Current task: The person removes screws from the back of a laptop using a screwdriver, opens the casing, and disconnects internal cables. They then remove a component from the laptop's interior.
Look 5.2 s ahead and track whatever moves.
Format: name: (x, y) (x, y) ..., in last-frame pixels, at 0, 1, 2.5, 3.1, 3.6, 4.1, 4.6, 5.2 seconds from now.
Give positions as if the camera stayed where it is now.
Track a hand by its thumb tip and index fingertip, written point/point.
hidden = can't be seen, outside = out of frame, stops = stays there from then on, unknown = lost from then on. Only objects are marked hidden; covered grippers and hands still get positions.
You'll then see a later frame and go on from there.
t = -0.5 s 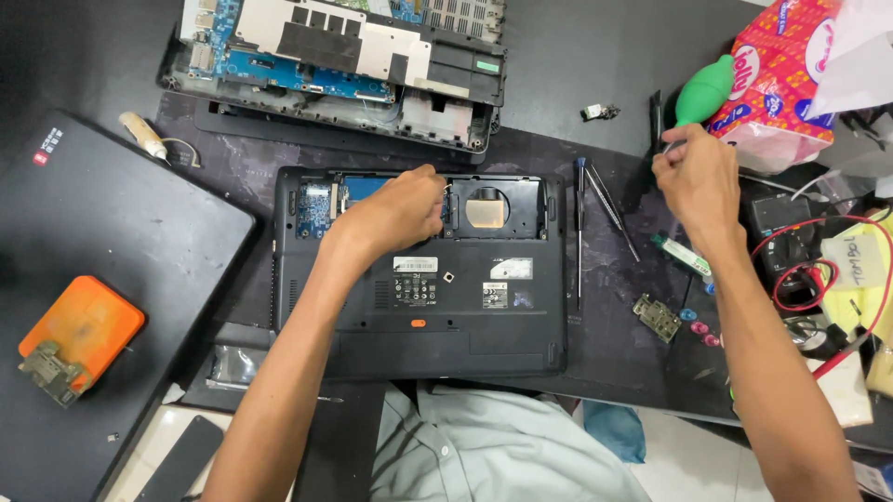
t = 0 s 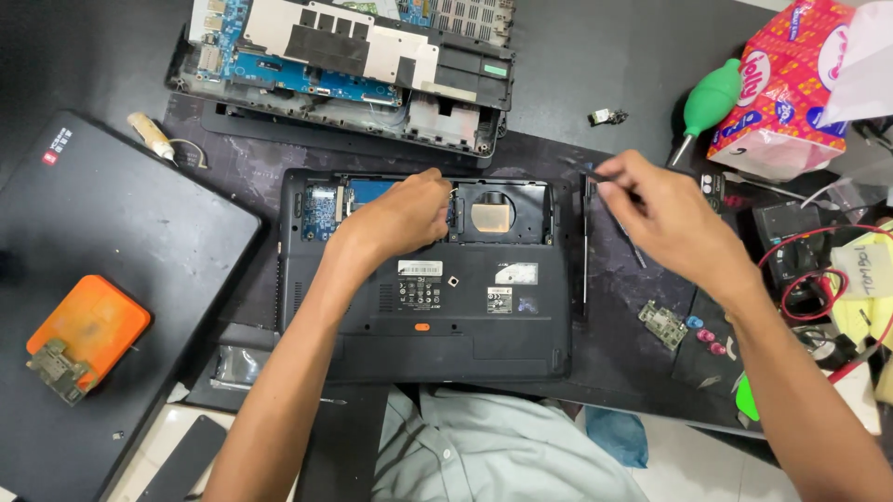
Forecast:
small black brush: (599, 176) (488, 207) (480, 198) (614, 193) stops
thin white cable: hidden (447, 206) hidden (463, 217) (456, 212) (452, 212) stops
left hand: (439, 217)/(435, 211) (444, 220)/(441, 213) (435, 232)/(432, 202) (432, 212)/(432, 204) (425, 241)/(426, 220) (420, 249)/(432, 213) stops
right hand: (604, 194)/(601, 173) (519, 219)/(504, 202) (532, 217)/(498, 200) (639, 218)/(649, 189) (482, 205)/(473, 184) (473, 198)/(462, 183) (460, 198)/(435, 184) (476, 207)/(479, 191)

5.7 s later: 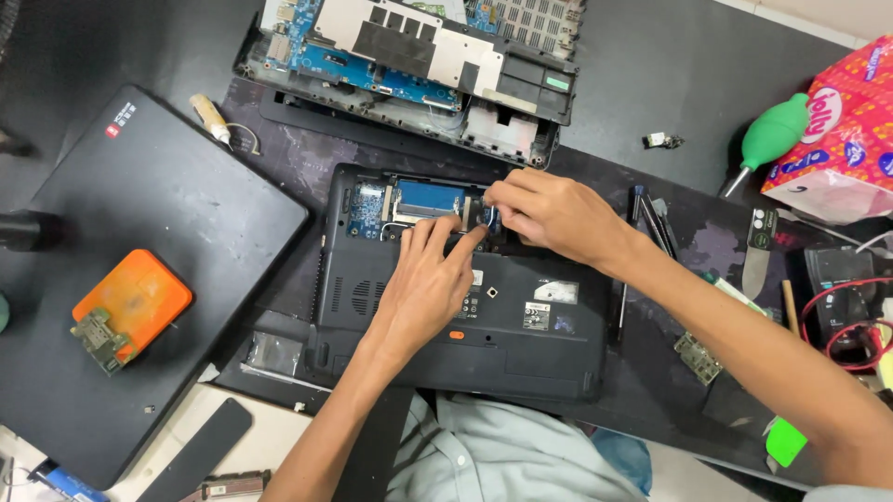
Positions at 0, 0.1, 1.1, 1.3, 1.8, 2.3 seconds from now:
left hand: (468, 264)/(481, 226) (468, 264)/(481, 227) (458, 263)/(477, 234) (447, 264)/(467, 235) (449, 298)/(460, 264) (459, 307)/(466, 268)
right hand: (502, 219)/(496, 202) (500, 216)/(493, 200) (531, 209)/(494, 189) (567, 213)/(543, 194) (550, 328)/(552, 294) (519, 130)/(526, 64)

